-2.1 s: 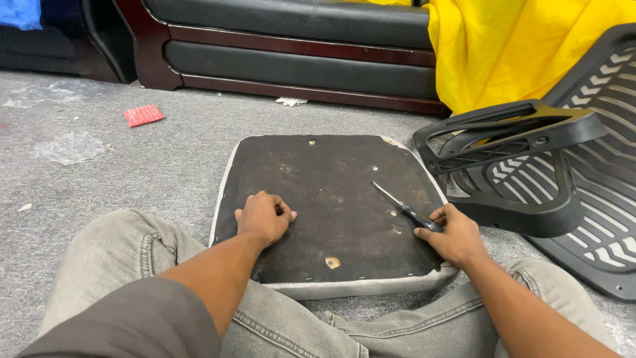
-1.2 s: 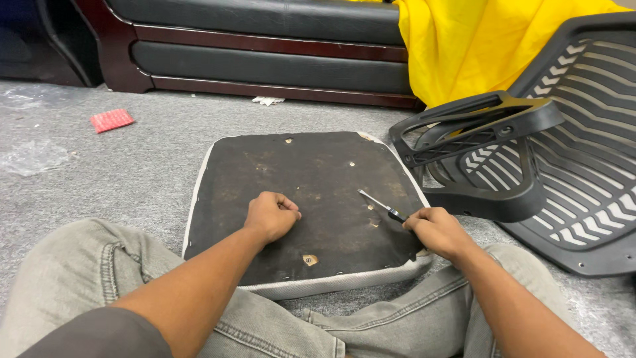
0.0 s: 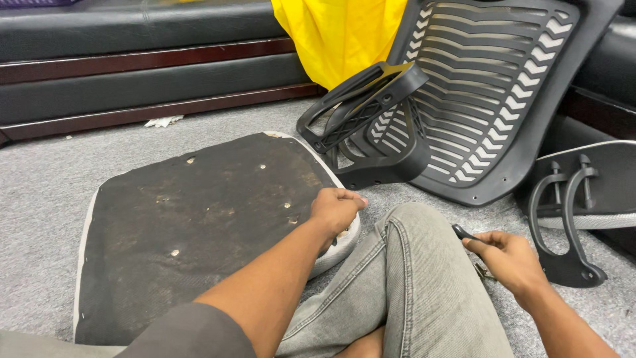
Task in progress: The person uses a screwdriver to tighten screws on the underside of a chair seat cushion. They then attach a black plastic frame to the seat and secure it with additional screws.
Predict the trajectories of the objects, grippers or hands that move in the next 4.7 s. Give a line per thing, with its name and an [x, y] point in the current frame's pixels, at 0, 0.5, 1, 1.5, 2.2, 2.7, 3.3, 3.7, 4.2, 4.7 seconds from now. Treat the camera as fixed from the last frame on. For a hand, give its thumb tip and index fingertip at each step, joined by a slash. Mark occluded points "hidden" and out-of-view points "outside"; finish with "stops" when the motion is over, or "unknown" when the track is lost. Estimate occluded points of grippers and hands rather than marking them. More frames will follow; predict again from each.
grey seat cushion with black underside: [211, 231] [211, 231] [212, 222] [213, 227] [190, 201] [183, 174] [174, 167] [171, 174] stops
left hand: [363, 203]/[361, 206] [324, 237]/[318, 225] [267, 270]/[244, 226] [206, 342]/[222, 240] [192, 296]/[199, 220] [193, 251]/[190, 198] [193, 238]/[183, 203] stops
right hand: [469, 245]/[471, 247] [451, 272]/[460, 259] [400, 193]/[407, 189] [322, 230]/[337, 199] [307, 229]/[311, 191] [295, 198]/[303, 174] [308, 160]/[329, 145] [381, 97]/[408, 101] [382, 98]/[406, 105] [390, 73]/[400, 65]

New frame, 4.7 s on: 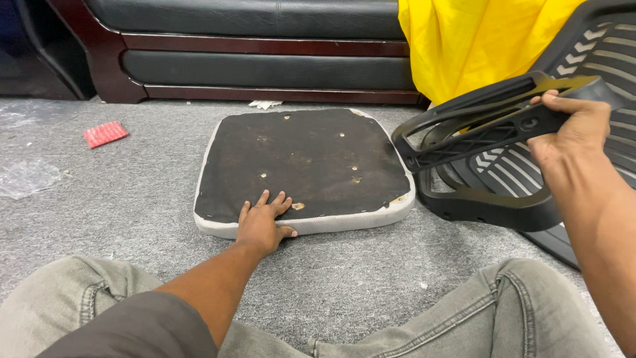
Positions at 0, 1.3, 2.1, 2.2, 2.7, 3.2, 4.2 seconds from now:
black plastic armrest frame: [505, 119] [308, 167] [247, 169] [235, 173] [188, 168] [154, 181] [123, 202]
left hand: [296, 237]/[291, 201] [293, 192]/[298, 214] [259, 183]/[262, 201] [264, 183]/[243, 210] [142, 185]/[145, 206] [138, 193]/[143, 208] [197, 206]/[195, 213]
right hand: [552, 96]/[568, 87] [361, 182]/[356, 186] [313, 187]/[322, 204] [280, 208]/[288, 215] [323, 215]/[324, 217] [413, 193]/[413, 198] [507, 196]/[526, 225]

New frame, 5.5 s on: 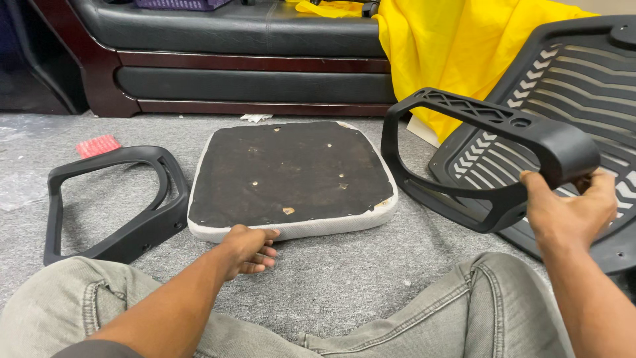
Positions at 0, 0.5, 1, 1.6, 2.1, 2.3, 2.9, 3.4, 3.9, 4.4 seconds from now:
black plastic armrest frame: [482, 159] [513, 144] [500, 147] [416, 210] [367, 228] [365, 227] [362, 228] [357, 226] stops
left hand: [275, 233]/[271, 245] [270, 230]/[258, 248] [262, 225]/[254, 237] [265, 218]/[255, 244] [254, 209]/[271, 242] [250, 213]/[272, 246] [238, 200]/[230, 210] [363, 229]/[355, 233] [318, 210]/[311, 229] [319, 194]/[310, 215]
right hand: [528, 176]/[564, 174] [604, 155]/[607, 142] [629, 160]/[629, 139] [526, 183]/[510, 169] [471, 202]/[462, 191] [465, 206]/[459, 194] [454, 200]/[447, 199] [449, 199]/[443, 198] [441, 197]/[436, 194] [430, 203]/[439, 189]

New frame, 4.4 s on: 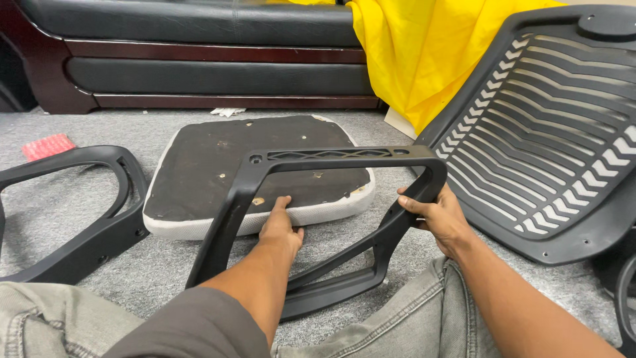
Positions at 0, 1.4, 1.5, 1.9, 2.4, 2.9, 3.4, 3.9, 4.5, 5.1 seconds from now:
grey seat cushion with black underside: [260, 172] [264, 176] [264, 176] [255, 175] [253, 175] [250, 175] [279, 168] [327, 180] [337, 197] [340, 194]
black plastic armrest frame: [320, 229] [300, 233] [299, 233] [286, 244] [284, 246] [280, 248] [275, 241] [270, 235] [266, 247] [265, 248]
left hand: [288, 194]/[281, 216] [290, 162]/[259, 207] [286, 154]/[265, 209] [267, 160]/[268, 196] [264, 163]/[262, 196] [264, 165]/[261, 200] [270, 156]/[255, 176] [276, 150]/[283, 156] [269, 161]/[273, 169] [271, 163]/[275, 169]
right hand: [402, 201]/[412, 185] [392, 193]/[393, 186] [391, 192]/[392, 193] [380, 202]/[388, 191] [384, 204]/[389, 198] [388, 191]/[389, 186] [400, 225]/[389, 226] [376, 271]/[412, 300] [348, 281]/[394, 311] [459, 195]/[456, 198]

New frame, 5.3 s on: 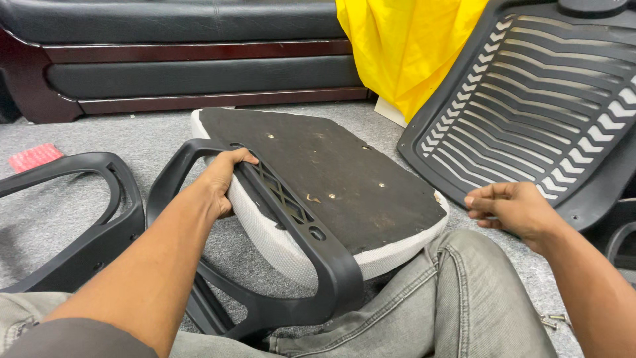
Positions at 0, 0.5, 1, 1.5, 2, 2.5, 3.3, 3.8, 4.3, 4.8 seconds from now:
grey seat cushion with black underside: [323, 189] [322, 190] [319, 192] [322, 192] [325, 191] [308, 198] [304, 202] [305, 200] [297, 201] [306, 202]
black plastic armrest frame: [250, 244] [250, 245] [248, 248] [250, 247] [251, 248] [253, 248] [258, 246] [259, 247] [257, 247] [267, 246]
small metal screw: hidden hidden hidden hidden [450, 185] [302, 147] [244, 152] [246, 152] [244, 152] [252, 152]
left hand: [256, 157]/[260, 165] [257, 159]/[262, 167] [255, 161]/[261, 170] [256, 163]/[262, 171] [255, 162]/[263, 173] [256, 162]/[262, 177] [244, 165]/[261, 180] [235, 170]/[252, 179] stops
right hand: [472, 202]/[469, 203] [503, 255]/[500, 256] [506, 279]/[505, 276] [508, 267]/[506, 268] [456, 182]/[457, 180] [307, 145]/[309, 145] [250, 149]/[253, 147] [244, 173]/[259, 142] [239, 176]/[248, 145] [250, 175]/[266, 146]

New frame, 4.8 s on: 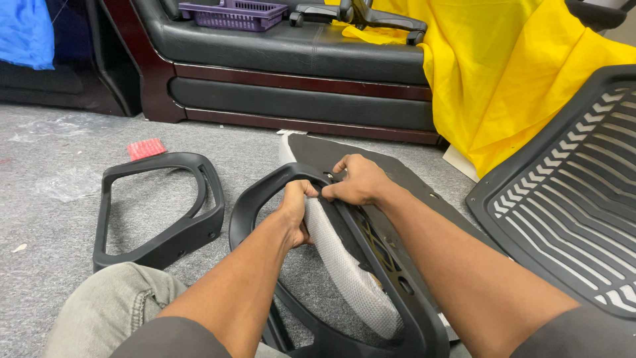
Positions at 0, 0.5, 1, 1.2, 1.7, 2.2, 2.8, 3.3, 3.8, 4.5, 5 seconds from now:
black plastic armrest frame: [332, 266] [339, 262] [341, 264] [343, 267] [342, 267] [343, 263] [347, 263] [350, 263] [345, 263] [353, 261] [354, 268]
left hand: [314, 189]/[327, 201] [320, 186]/[330, 197] [321, 185]/[330, 195] [325, 189]/[336, 199] [351, 194]/[337, 203] [343, 193]/[336, 205] [342, 194]/[341, 203] [348, 207]/[352, 205] [343, 209]/[351, 209] [370, 218]/[324, 207] [365, 218]/[340, 209]
right hand: [328, 197]/[342, 172] [329, 192]/[337, 166] [333, 191]/[334, 169] [338, 188]/[334, 172] [340, 178]/[332, 173] [327, 182]/[336, 170] [331, 183]/[340, 173] [329, 187]/[341, 169] [327, 183]/[334, 173] [332, 176]/[340, 175] [337, 190]/[342, 180]

